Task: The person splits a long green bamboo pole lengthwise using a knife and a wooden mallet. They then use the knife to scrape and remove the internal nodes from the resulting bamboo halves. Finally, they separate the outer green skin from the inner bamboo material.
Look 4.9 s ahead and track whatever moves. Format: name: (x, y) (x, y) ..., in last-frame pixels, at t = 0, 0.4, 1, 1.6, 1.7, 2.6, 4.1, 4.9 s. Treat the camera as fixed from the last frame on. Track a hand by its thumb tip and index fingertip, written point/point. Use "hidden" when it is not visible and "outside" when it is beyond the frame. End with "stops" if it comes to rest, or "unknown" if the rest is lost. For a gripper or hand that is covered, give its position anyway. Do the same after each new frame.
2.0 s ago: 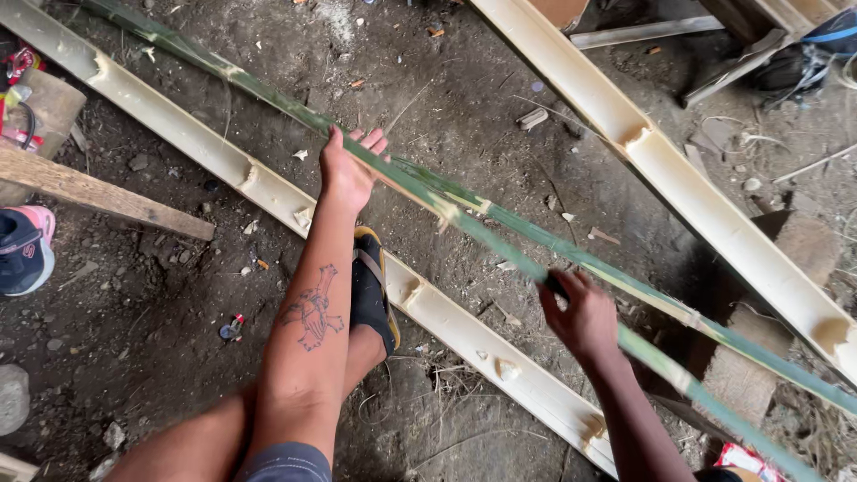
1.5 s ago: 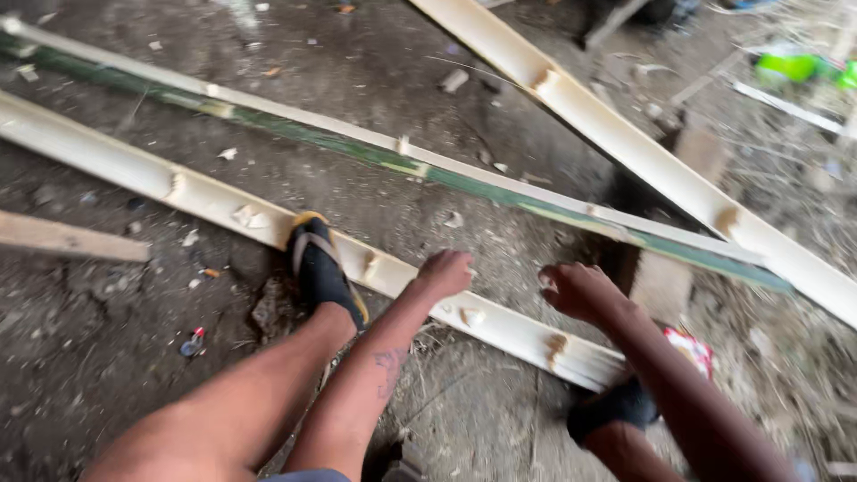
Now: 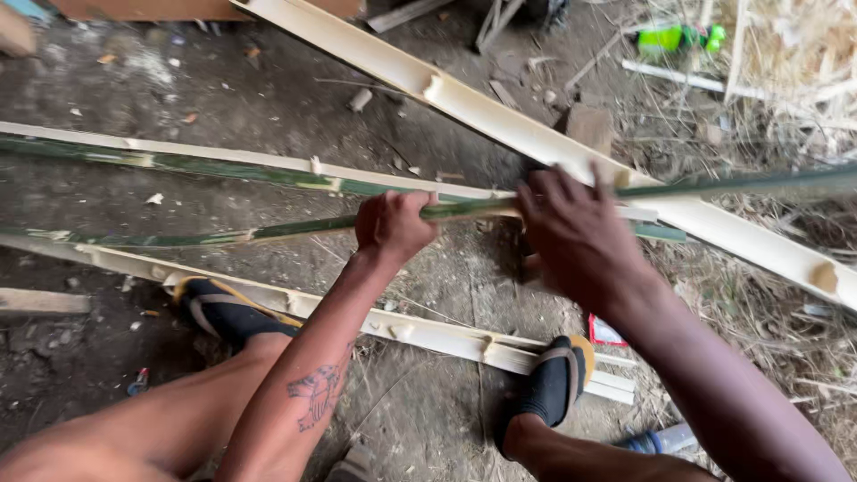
thin green bamboo strip: (442, 212) (384, 222) (341, 225) (355, 218) (351, 219) (352, 198) stops
thin green bamboo strip: hidden hidden hidden hidden hidden hidden (444, 229) (313, 236)
left hand: (428, 197)/(421, 214) (215, 178)/(168, 200) (160, 196)/(175, 201) (222, 182)/(242, 191) (236, 190)/(255, 200) (437, 277)/(433, 266) (358, 231)/(355, 227) (251, 192)/(228, 171)
right hand: (521, 232)/(524, 175) (490, 242)/(519, 234) (359, 243)/(402, 246) (430, 264)/(447, 255) (424, 269)/(442, 258) (481, 244)/(482, 235) (620, 223)/(600, 202) (404, 219)/(413, 227)

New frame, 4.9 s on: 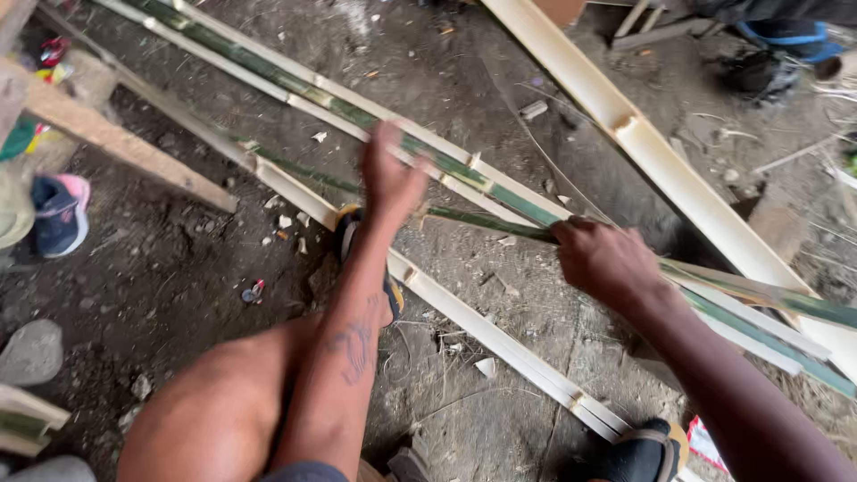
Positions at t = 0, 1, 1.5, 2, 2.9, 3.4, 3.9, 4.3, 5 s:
thin green bamboo strip: (462, 217) (453, 174) (497, 197) (490, 166) (532, 231) stops
thin green bamboo strip: hidden hidden hidden hidden (513, 272) (577, 332) (615, 314) (669, 249) (591, 347)
thin green bamboo strip: hidden hidden hidden hidden (508, 278) (569, 341) (628, 429) (634, 427) (587, 364)
left hand: (423, 159)/(408, 134) (354, 98)/(370, 112) (434, 157)/(450, 162) (389, 124)/(371, 117) (565, 302)/(564, 308) (773, 453)/(762, 412) outside/(826, 332) outside (525, 361)/(572, 284)
right hand: (563, 232)/(562, 242) (573, 272)/(587, 260) (661, 298)/(675, 295) (518, 171)/(539, 161) (643, 362)/(624, 351) (699, 417)/(704, 411) (715, 481)/(707, 469) outside outside

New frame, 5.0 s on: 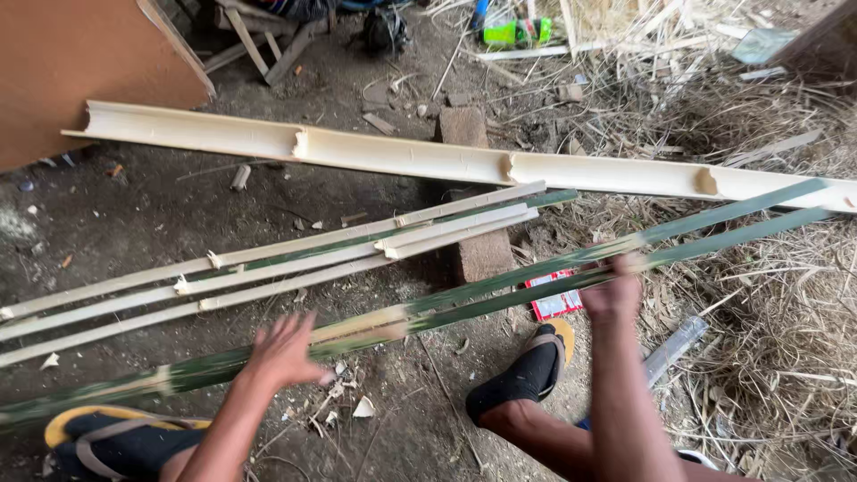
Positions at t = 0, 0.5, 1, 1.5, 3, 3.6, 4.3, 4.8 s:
thin green bamboo strip: (402, 312) (428, 324) (371, 241) (446, 317) (411, 321) (393, 235) (384, 300) (444, 278)
thin green bamboo strip: (408, 327) (428, 337) (454, 360) (446, 324) (411, 335) (433, 372) (430, 351) (433, 349)
left hand: (334, 380)/(321, 292) (528, 314)/(502, 307) (467, 165)/(459, 187) (423, 281)/(403, 259) (527, 314)/(496, 304) (508, 192)/(475, 198) (518, 279)/(492, 289) (434, 283)/(426, 297)
right hand: (623, 247)/(611, 244) (544, 312)/(528, 301) (578, 347)/(550, 351) (547, 281)/(535, 276) (604, 294)/(581, 281) (629, 359)/(591, 357) (592, 312)/(593, 334) (600, 309)/(597, 328)

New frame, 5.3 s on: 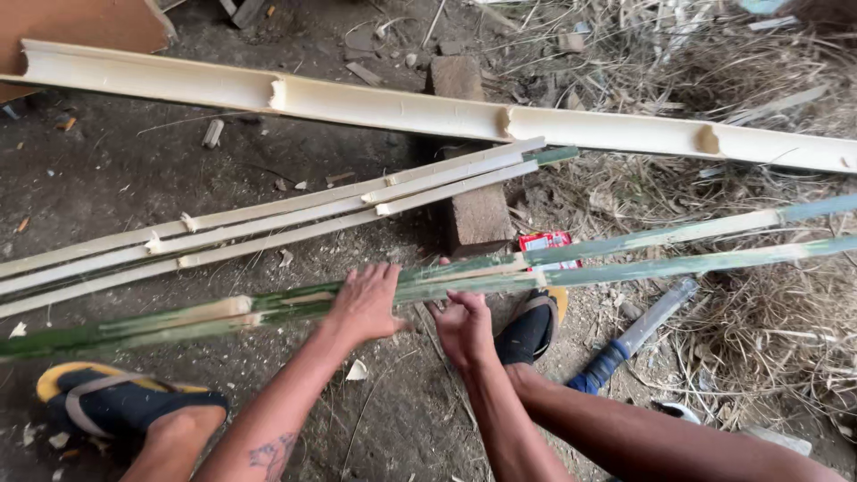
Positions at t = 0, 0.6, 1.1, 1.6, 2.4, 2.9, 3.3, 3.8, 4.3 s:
wide hollow bamboo half: (482, 120) (482, 120) (482, 120) (482, 120) (482, 120) (482, 120) (482, 120) (410, 87) (536, 22)
thin green bamboo strip: (241, 214) (241, 214) (241, 214) (241, 214) (241, 214) (241, 214) (241, 214) (214, 227) (209, 190)
thin green bamboo strip: (228, 234) (228, 234) (228, 234) (228, 234) (228, 234) (228, 234) (228, 234) (157, 137) (150, 108)
thin green bamboo strip: (428, 274) (357, 273) (227, 299) (233, 317) (255, 227) (255, 227) (255, 227) (278, 212) (273, 199)
thin green bamboo strip: (428, 292) (357, 282) (228, 311) (230, 328) (259, 250) (259, 250) (259, 250) (283, 235) (276, 222)
left hand: (415, 319)/(397, 262) (340, 278)/(330, 272) (182, 318)/(197, 303) (133, 319)/(150, 326) (184, 274)/(206, 274) (236, 252)/(248, 260) (365, 254)/(333, 205) (395, 207)/(374, 158) (377, 200)/(365, 145)
right hand: (456, 293)/(466, 257) (522, 257)/(513, 233) (271, 320)/(292, 294) (413, 284)/(402, 263) (241, 268)/(221, 212) (396, 233)/(391, 182) (428, 165)/(424, 151) (438, 93)/(430, 97) (472, 19)/(478, 19)

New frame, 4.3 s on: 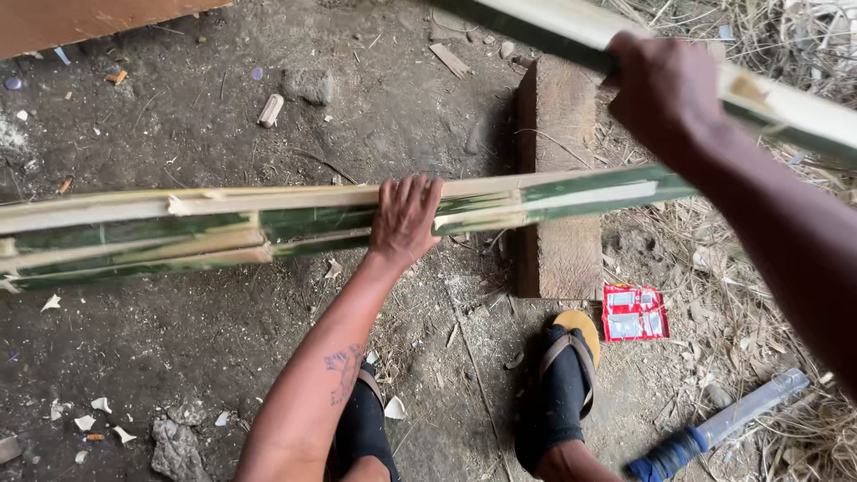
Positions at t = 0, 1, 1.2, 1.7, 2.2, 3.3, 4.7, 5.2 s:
wide hollow bamboo half: (696, 80) (536, 241) (542, 244) (649, 296) (731, 309) (656, 272) (653, 280) (668, 278)
long knife with blue handle: (720, 428) (720, 428) (720, 428) (744, 446) (698, 384) (586, 382) (616, 398) (753, 373)
thin green bamboo strip: (254, 194) (366, 152) stops
thin green bamboo strip: (321, 220) (394, 166) stops
thin green bamboo strip: (321, 244) (452, 163) stops
left hand: (435, 238)/(436, 180) (256, 198)/(232, 250) (273, 208)/(272, 211) (458, 289)/(465, 284) (535, 301)/(534, 298) (411, 236)/(411, 237) (417, 234)/(422, 227) (416, 229)/(419, 219)
right hand: (617, 74)/(625, 74) (586, 298)/(585, 271) (635, 338)/(639, 329) (661, 448)/(711, 475) (624, 366)/(639, 367) (619, 407)/(635, 390) (656, 381)/(684, 389) (786, 384)/(807, 377)

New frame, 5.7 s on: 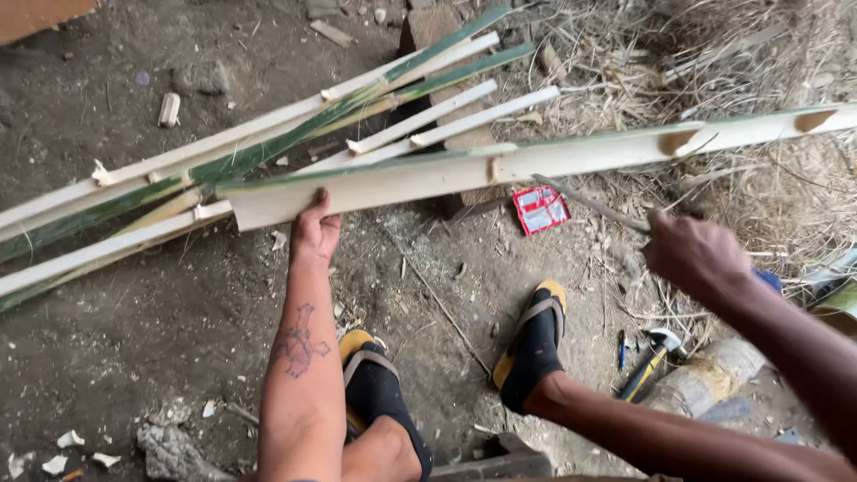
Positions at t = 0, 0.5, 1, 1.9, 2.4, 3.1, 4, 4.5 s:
wide hollow bamboo half: (549, 158) (550, 146) (538, 154) (448, 168) (444, 165) (442, 173) (436, 166) (436, 169)
long knife with blue handle: (636, 225) (517, 236) (507, 230) (538, 237) (549, 233) (568, 242) (540, 251) (584, 213)
left hand: (327, 190)/(319, 178) (325, 194)/(310, 194) (328, 202)/(321, 197) (295, 201)/(282, 194) (299, 203)/(280, 192) (374, 196)/(369, 196) (350, 193)/(344, 171) (328, 189)/(321, 179)
right hand: (653, 222)/(660, 219) (545, 249)/(556, 244) (526, 275)/(546, 270) (569, 263)/(575, 259) (564, 258)/(573, 256) (570, 266)/(585, 263) (566, 277)/(580, 273) (612, 225)/(624, 217)

